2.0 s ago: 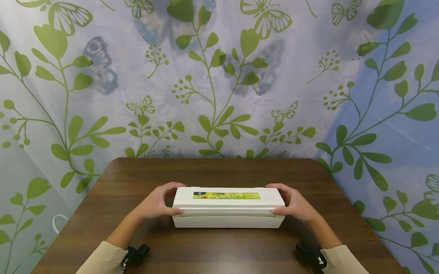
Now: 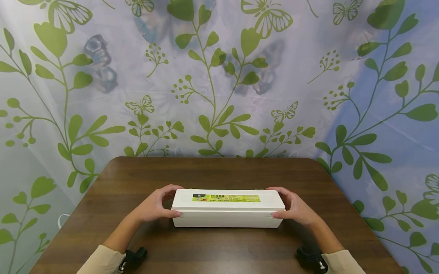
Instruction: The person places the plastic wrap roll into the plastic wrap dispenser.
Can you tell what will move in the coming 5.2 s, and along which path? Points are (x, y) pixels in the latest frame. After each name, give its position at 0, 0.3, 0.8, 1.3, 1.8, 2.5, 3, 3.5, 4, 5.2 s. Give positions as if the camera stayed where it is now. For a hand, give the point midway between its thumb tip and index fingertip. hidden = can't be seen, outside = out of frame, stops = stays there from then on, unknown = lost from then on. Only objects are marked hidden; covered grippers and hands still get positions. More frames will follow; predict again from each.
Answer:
white plastic wrap dispenser with green label: (228, 208) (229, 208) (229, 208) (229, 208) (228, 208) (230, 210) (233, 216) (233, 215) (227, 207) (226, 200)
left hand: (185, 203) (185, 203) (185, 203) (185, 203) (185, 206) (186, 209) (189, 217) (187, 216) (182, 201) (184, 195)
right hand: (273, 203) (273, 203) (275, 206) (274, 207) (274, 207) (275, 209) (280, 213) (280, 212) (273, 203) (270, 197)

